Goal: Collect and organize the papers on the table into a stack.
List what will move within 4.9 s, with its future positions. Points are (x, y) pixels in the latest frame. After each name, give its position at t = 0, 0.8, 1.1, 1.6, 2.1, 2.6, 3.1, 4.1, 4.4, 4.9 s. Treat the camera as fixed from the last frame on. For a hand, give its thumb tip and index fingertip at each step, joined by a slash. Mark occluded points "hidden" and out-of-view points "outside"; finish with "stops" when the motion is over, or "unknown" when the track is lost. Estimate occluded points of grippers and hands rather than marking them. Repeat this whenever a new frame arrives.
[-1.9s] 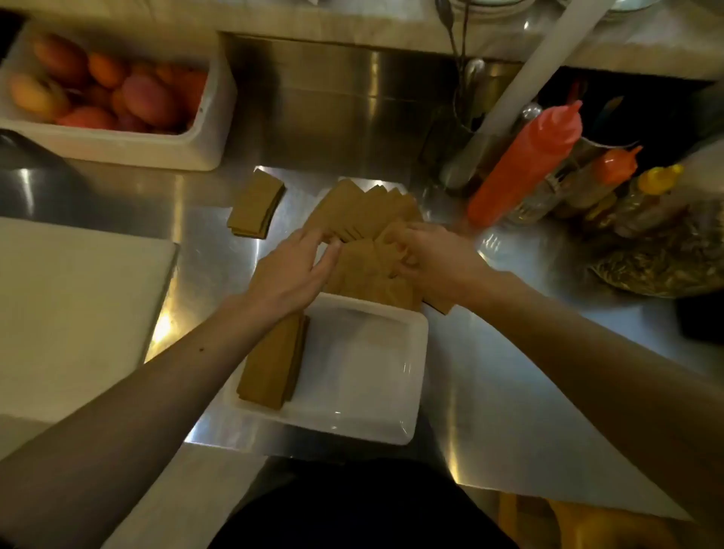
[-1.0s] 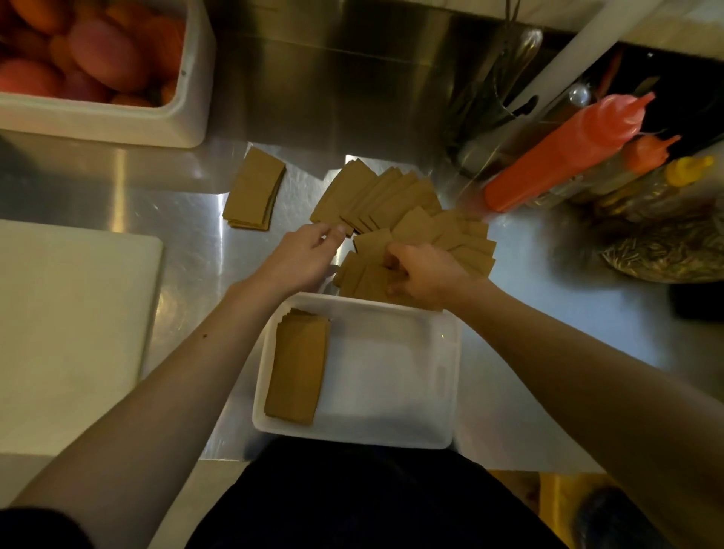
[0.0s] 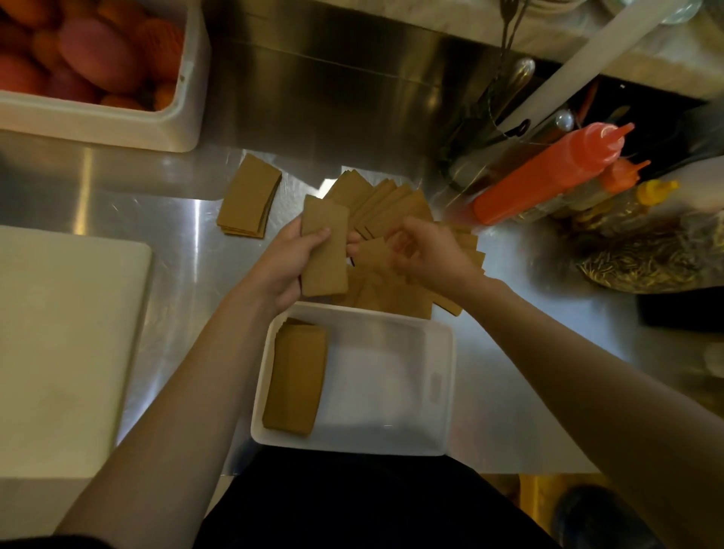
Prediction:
stack of brown paper sleeves: (325, 247) (303, 261) (300, 268) (295, 273) (291, 274) (295, 270) (313, 276) (266, 288) (259, 286) (273, 280)
bunch of brown paper sleeves: hidden (370, 293) (370, 293) (365, 297) (365, 291) (387, 252) (340, 264) hidden hidden hidden
bunch of brown paper sleeves: hidden hidden hidden hidden hidden (351, 295) (351, 295) (351, 295) (358, 297) (388, 282)
left hand: (327, 228)/(332, 208) (301, 220)/(316, 214) (300, 230)/(317, 222) (292, 233)/(307, 225) (287, 235)/(303, 225) (292, 227)/(311, 217) (302, 226)/(345, 240) (259, 235)/(285, 228) (252, 234)/(280, 227) (274, 229)/(299, 224)
right hand: (389, 256)/(385, 239) (383, 300)/(360, 275) (386, 299)/(362, 274) (359, 294)/(337, 286) (371, 286)/(348, 271) (393, 231)/(388, 211) (341, 239)/(346, 209) (341, 298)/(321, 271) (340, 288)/(344, 276) (392, 270)/(383, 237)

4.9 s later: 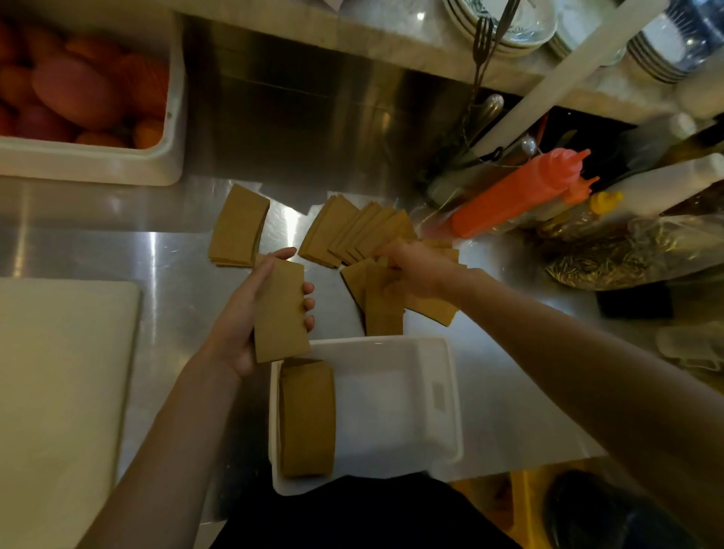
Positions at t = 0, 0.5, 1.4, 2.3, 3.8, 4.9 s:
stack of brown paper sleeves: (281, 310) (286, 307) (368, 330) (488, 409) (346, 314) (346, 310)
bunch of brown paper sleeves: (384, 300) (378, 299) (447, 327) hidden hidden hidden
bunch of brown paper sleeves: hidden hidden hidden (489, 328) (390, 279) (422, 278)
left hand: (279, 260)/(301, 252) (287, 257)/(309, 252) (364, 273)/(393, 278) (494, 363)/(500, 363) (338, 257)/(360, 267) (343, 252)/(362, 254)
right hand: (386, 288)/(375, 257) (381, 289)/(373, 259) (470, 317)/(466, 291) (496, 380)/(490, 341) (389, 274)/(408, 253) (435, 271)/(436, 252)

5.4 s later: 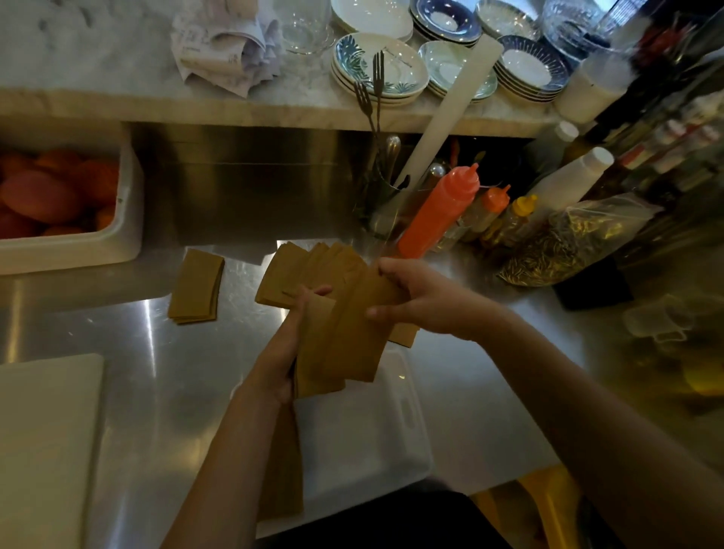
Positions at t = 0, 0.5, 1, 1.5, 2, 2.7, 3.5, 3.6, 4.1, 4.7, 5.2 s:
stack of brown paper sleeves: (317, 346) (339, 365) (333, 370) (330, 364) (349, 362) (352, 371) (359, 357) (363, 355) (393, 366) (384, 365) (369, 349)
bunch of brown paper sleeves: (360, 325) (344, 357) hidden hidden hidden hidden hidden hidden hidden hidden hidden
bunch of brown paper sleeves: hidden (405, 310) (383, 308) (383, 306) (394, 323) (397, 316) (450, 309) (467, 312) (420, 356) hidden hidden
bunch of brown paper sleeves: hidden hidden hidden hidden hidden hidden (438, 292) (438, 292) (438, 292) (438, 292) (408, 289)
left hand: (304, 289)/(335, 289) (342, 317)/(358, 314) (321, 309)/(340, 319) (320, 306)/(333, 311) (348, 306)/(352, 311) (349, 314)/(350, 316) (350, 299)/(370, 315) (355, 299)/(372, 312) (377, 317)/(405, 331) (376, 311)/(386, 313) (347, 293)/(367, 300)
right hand: (368, 310)/(363, 287) (338, 344)/(339, 301) (377, 286)/(395, 273) (380, 282)/(394, 268) (398, 329)/(415, 329) (400, 321)/(417, 317) (460, 298)/(455, 287) (469, 300)/(462, 285) (408, 337)/(400, 305) (424, 292)/(429, 277) (397, 294)/(424, 289)

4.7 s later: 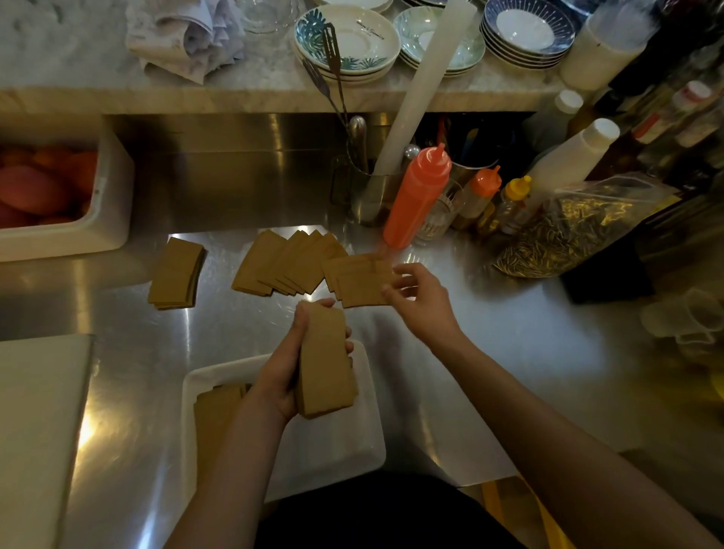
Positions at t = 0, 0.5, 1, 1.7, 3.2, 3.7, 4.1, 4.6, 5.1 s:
stack of brown paper sleeves: (325, 359) (308, 342) (306, 327) (298, 334) (381, 391) (365, 404) (379, 401) (371, 395) (326, 366)
bunch of brown paper sleeves: (366, 285) (366, 281) (366, 276) (360, 275) (442, 486) hidden hidden hidden hidden
left hand: (310, 304)/(339, 305) (280, 285)/(318, 291) (281, 276)/(317, 282) (271, 278)/(311, 286) (358, 330)/(390, 340) (324, 341)/(370, 346) (341, 346)/(379, 338) (336, 340)/(369, 326) (279, 320)/(321, 308)
right hand: (386, 284)/(396, 268) (374, 284)/(405, 279) (375, 284)/(398, 271) (381, 279)/(390, 267) (378, 367)/(373, 319) (373, 418)/(365, 390) (421, 372)/(389, 345) (415, 368)/(378, 348) (405, 298)/(388, 295)

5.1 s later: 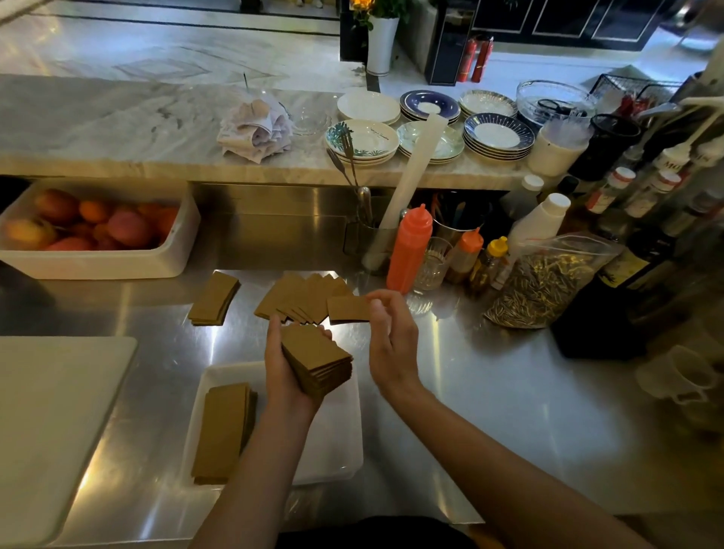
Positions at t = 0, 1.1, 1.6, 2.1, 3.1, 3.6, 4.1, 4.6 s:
stack of brown paper sleeves: (315, 358) (266, 318) (254, 306) (250, 300) (261, 324) (258, 325) (269, 338) (281, 364)
bunch of brown paper sleeves: (351, 309) (351, 311) (336, 308) (332, 309) (286, 309) (271, 323) hidden hidden
left hand: (282, 311)/(317, 314) (246, 279)/(288, 297) (241, 277)/(260, 276) (237, 269)/(264, 277) (259, 281)/(294, 294) (246, 284)/(294, 308) (247, 294)/(294, 310) (253, 318)/(288, 319)
right hand: (375, 298)/(365, 298) (352, 300)/(390, 292) (335, 291)/(354, 276) (331, 299)/(344, 282) (273, 294)/(272, 269) (252, 301)/(271, 275) (275, 323)/(280, 321) (316, 316)/(317, 303)

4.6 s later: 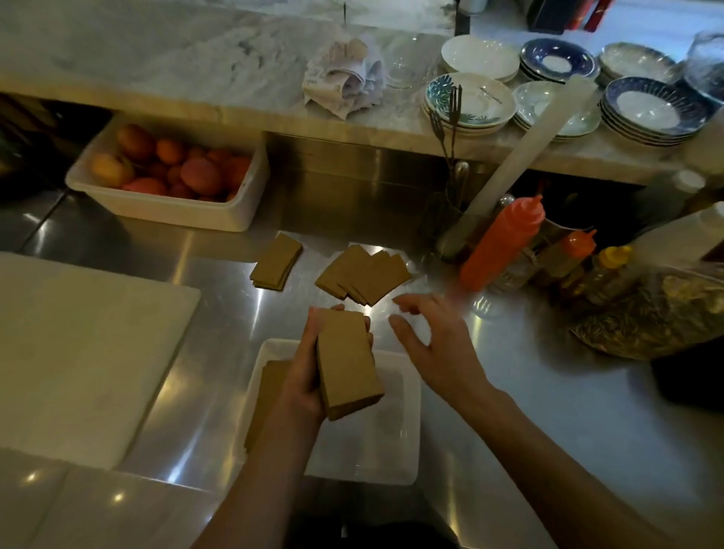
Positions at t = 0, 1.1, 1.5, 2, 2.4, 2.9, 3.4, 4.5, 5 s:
stack of brown paper sleeves: (347, 362) (321, 329) (319, 338) (318, 355) (325, 373) (303, 372) (249, 342) (212, 298) (220, 295)
bunch of brown paper sleeves: (381, 277) (381, 287) (376, 284) (388, 280) (400, 291) (327, 331) (282, 316) hidden hidden
left hand: (326, 311)/(357, 309) (294, 288)/(323, 285) (292, 299)/(316, 294) (291, 311)/(316, 303) (297, 331)/(326, 310) (282, 305)/(330, 314) (199, 302)/(282, 287) (194, 250)/(259, 258) (178, 257)/(252, 262)
right hand: (393, 316)/(394, 299) (378, 280)/(402, 264) (375, 284)/(402, 267) (396, 274)/(399, 258) (416, 281)/(412, 253) (316, 319)/(305, 263) (251, 298)/(246, 243) (169, 296)/(186, 264) (293, 259)/(315, 238)

